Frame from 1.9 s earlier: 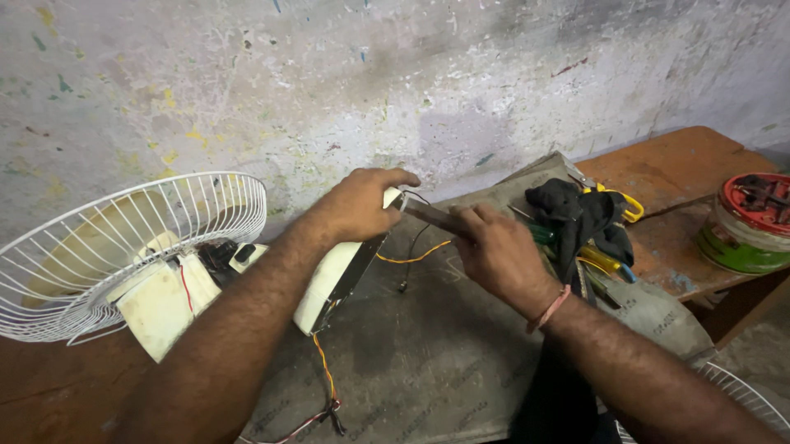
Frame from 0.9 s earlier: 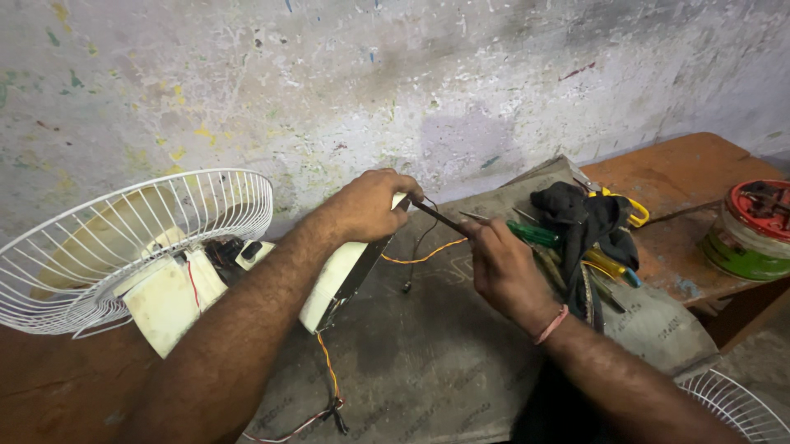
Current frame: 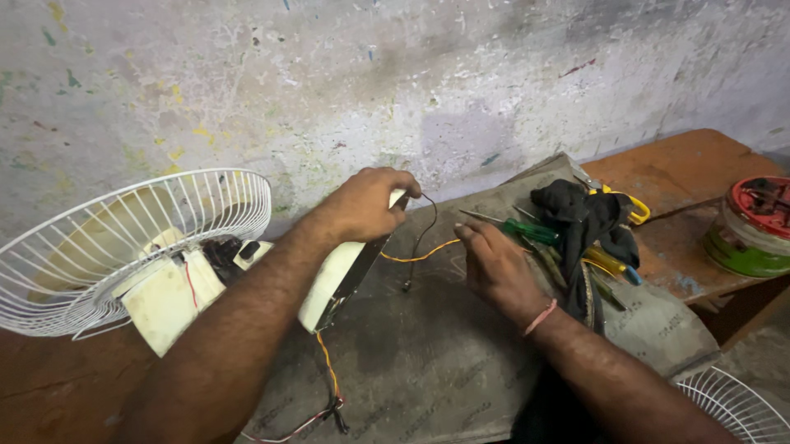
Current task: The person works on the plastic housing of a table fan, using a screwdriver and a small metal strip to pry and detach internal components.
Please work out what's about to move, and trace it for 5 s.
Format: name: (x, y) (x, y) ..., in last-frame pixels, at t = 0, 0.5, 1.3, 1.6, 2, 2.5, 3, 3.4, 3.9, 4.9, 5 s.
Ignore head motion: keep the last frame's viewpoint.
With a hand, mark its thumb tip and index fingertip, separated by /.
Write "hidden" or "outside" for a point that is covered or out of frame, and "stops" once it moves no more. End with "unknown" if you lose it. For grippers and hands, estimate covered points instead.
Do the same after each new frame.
flat metal strip: (463, 229) (447, 224) (453, 227) (452, 225) (450, 224) (448, 223) (449, 222) (446, 220) (449, 219) (423, 205) (420, 204)
left hand: (401, 214)/(416, 193) (395, 213)/(415, 189) (401, 217)/(417, 196) (400, 207)/(423, 181) (401, 210)/(420, 194) (399, 213)/(424, 191) (404, 218)/(417, 197) (401, 212)/(424, 190) (400, 208)/(417, 196) (400, 204)/(402, 181) (401, 204)/(403, 181)
right hand: (469, 246)/(458, 227) (464, 231)/(461, 222) (455, 246)/(457, 220) (453, 239)/(457, 228) (453, 223)/(456, 233) (450, 237)/(453, 227) (451, 231)/(452, 218) (454, 244)/(454, 227) (454, 223)/(456, 227) (424, 204)/(435, 221) (428, 206)/(435, 216)

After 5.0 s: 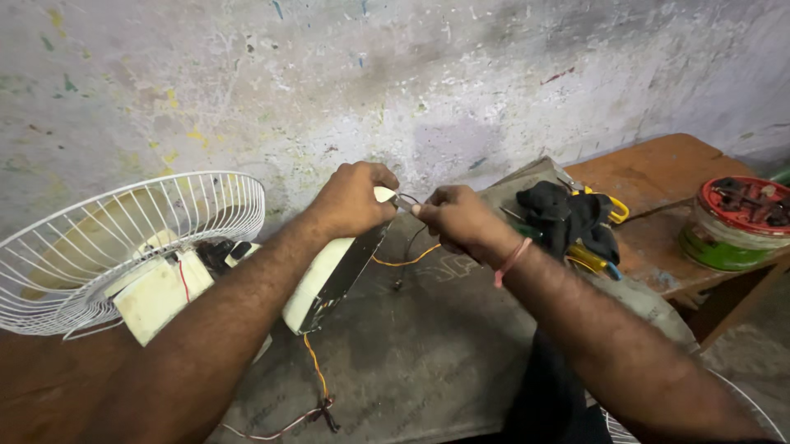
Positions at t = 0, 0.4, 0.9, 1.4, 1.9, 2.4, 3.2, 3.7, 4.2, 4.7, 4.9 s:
white table fan: (189, 265) (193, 264) (190, 266) (191, 266) (190, 268) (192, 270) (221, 274) (217, 275) (204, 265) (187, 266) (188, 266)
flat metal strip: (410, 207) (407, 204) (410, 210) (442, 232) (442, 234) (438, 245) (459, 278) (457, 264) (446, 277) (417, 257) (422, 266)
left hand: (392, 208)/(393, 186) (391, 208)/(394, 188) (393, 210)/(395, 194) (389, 210)/(396, 193) (391, 211)/(396, 193) (392, 213)/(396, 195) (409, 274)/(376, 214) (380, 286)/(358, 226) (365, 258)/(350, 199) (350, 257)/(330, 191) (351, 257)/(330, 191)
right hand: (418, 209)/(425, 219) (413, 217)/(421, 214) (411, 210)/(420, 222) (415, 207)/(417, 218) (417, 206)/(415, 218) (418, 214)/(414, 225) (453, 257)/(451, 244) (455, 285)/(456, 280) (450, 293)/(442, 265) (423, 278)/(424, 243) (429, 283)/(430, 269)

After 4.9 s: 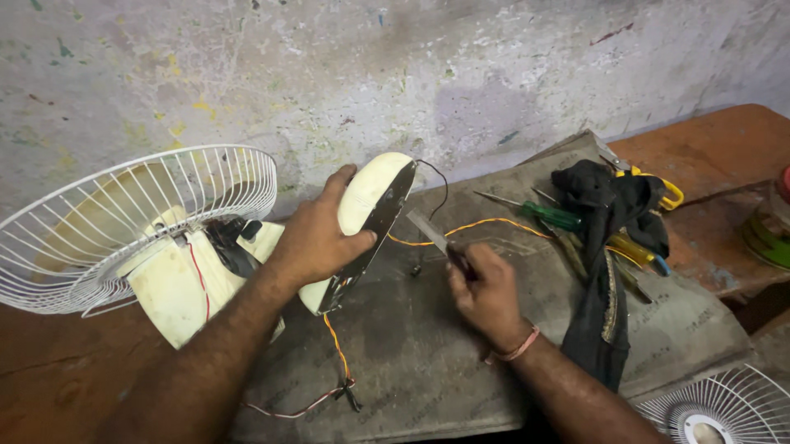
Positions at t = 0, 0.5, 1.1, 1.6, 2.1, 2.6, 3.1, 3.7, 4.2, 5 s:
flat metal strip: (446, 247) (435, 247) (435, 249) (436, 250) (434, 250) (436, 247) (440, 258) (426, 247) (441, 252) (413, 238)
left hand: (370, 238)/(349, 165) (371, 240)/(351, 166) (371, 241)/(352, 168) (371, 241)/(352, 168) (372, 243)/(356, 171) (373, 244)/(363, 174) stops
right hand: (452, 266)/(454, 251) (445, 269)/(443, 252) (446, 269)/(444, 253) (447, 272)/(446, 255) (448, 279)/(441, 255) (446, 266)/(448, 242) (443, 250)/(441, 260) (428, 268)/(439, 243) (440, 242)/(437, 251) (424, 255)/(434, 245)

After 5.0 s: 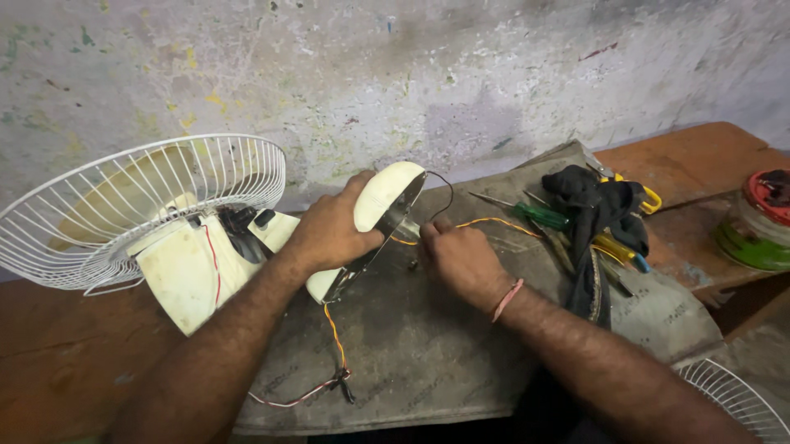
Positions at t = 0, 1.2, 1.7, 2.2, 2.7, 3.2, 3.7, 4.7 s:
white table fan: (214, 229) (215, 231) (216, 225) (219, 227) (217, 229) (221, 228) (216, 229) (235, 224)
flat metal strip: (413, 232) (414, 233) (411, 225) (407, 229) (445, 252) (415, 226) (429, 243) (464, 213)
left hand: (377, 237)/(368, 169) (377, 238)/(370, 170) (381, 236)/(372, 170) (381, 235)/(374, 169) (381, 239)/(372, 173) (382, 239)/(374, 171) (378, 240)/(370, 172) (397, 243)/(383, 183)
right hand: (424, 248)/(433, 239) (413, 233)/(418, 232) (412, 222)/(419, 222) (418, 239)/(419, 228) (413, 221)/(411, 235) (419, 227)/(417, 222) (413, 219)/(411, 222) (468, 222)/(467, 209)

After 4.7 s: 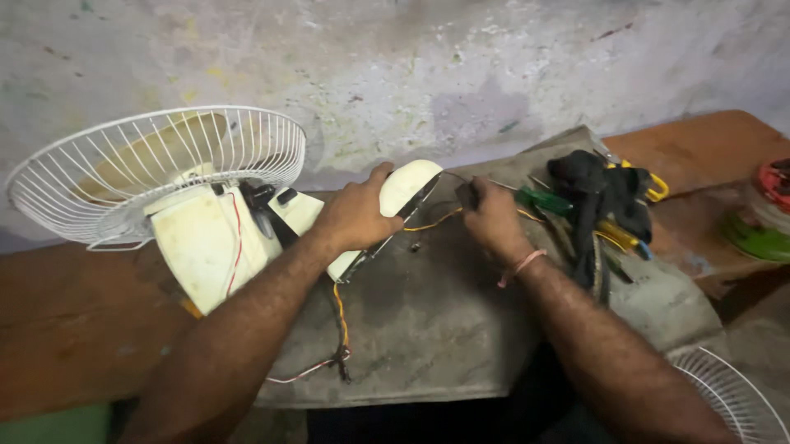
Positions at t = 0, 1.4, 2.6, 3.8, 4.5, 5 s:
white table fan: (237, 201) (224, 223) (231, 220) (232, 218) (227, 218) (227, 211)
flat metal strip: (467, 197) (440, 267) (384, 276) (417, 304) (412, 294) (419, 283)
left hand: (400, 225)/(387, 164) (365, 263)/(354, 224) (371, 268)/(358, 228) (368, 271)/(381, 252) (370, 266)/(377, 251) (373, 266)/(376, 250)
right hand: (470, 206)/(470, 193) (437, 294)/(436, 264) (390, 298)/(395, 268) (395, 276)/(385, 291) (424, 297)/(424, 303) (432, 280)/(428, 299)

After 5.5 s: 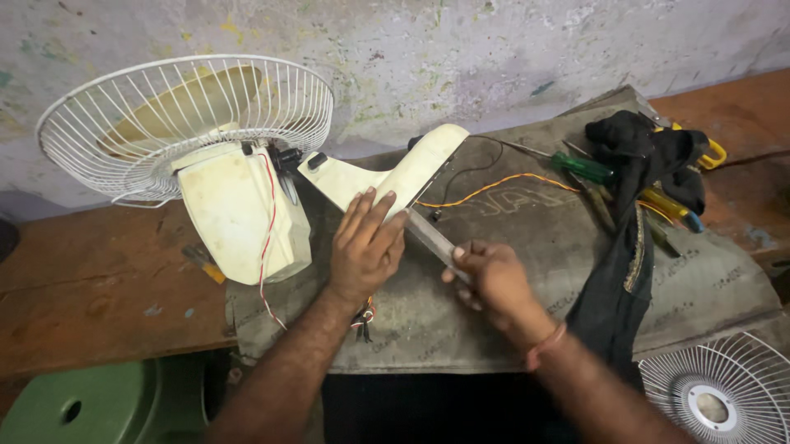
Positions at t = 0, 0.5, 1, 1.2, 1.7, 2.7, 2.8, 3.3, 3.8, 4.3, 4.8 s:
flat metal strip: (444, 249) (444, 240) (440, 248) (440, 249) (443, 252) (446, 240) (482, 225) (437, 237) (427, 236) (422, 233) (422, 232)
left hand: (399, 228)/(403, 210) (404, 230)/(382, 184) stops
right hand: (455, 250)/(450, 261) (442, 259)/(465, 250) (440, 269)/(452, 252) (438, 270)/(446, 245) (445, 242)/(439, 258) (461, 263)/(450, 250) (464, 249)/(460, 230) (448, 260)/(433, 233) (440, 271)/(432, 238) stops

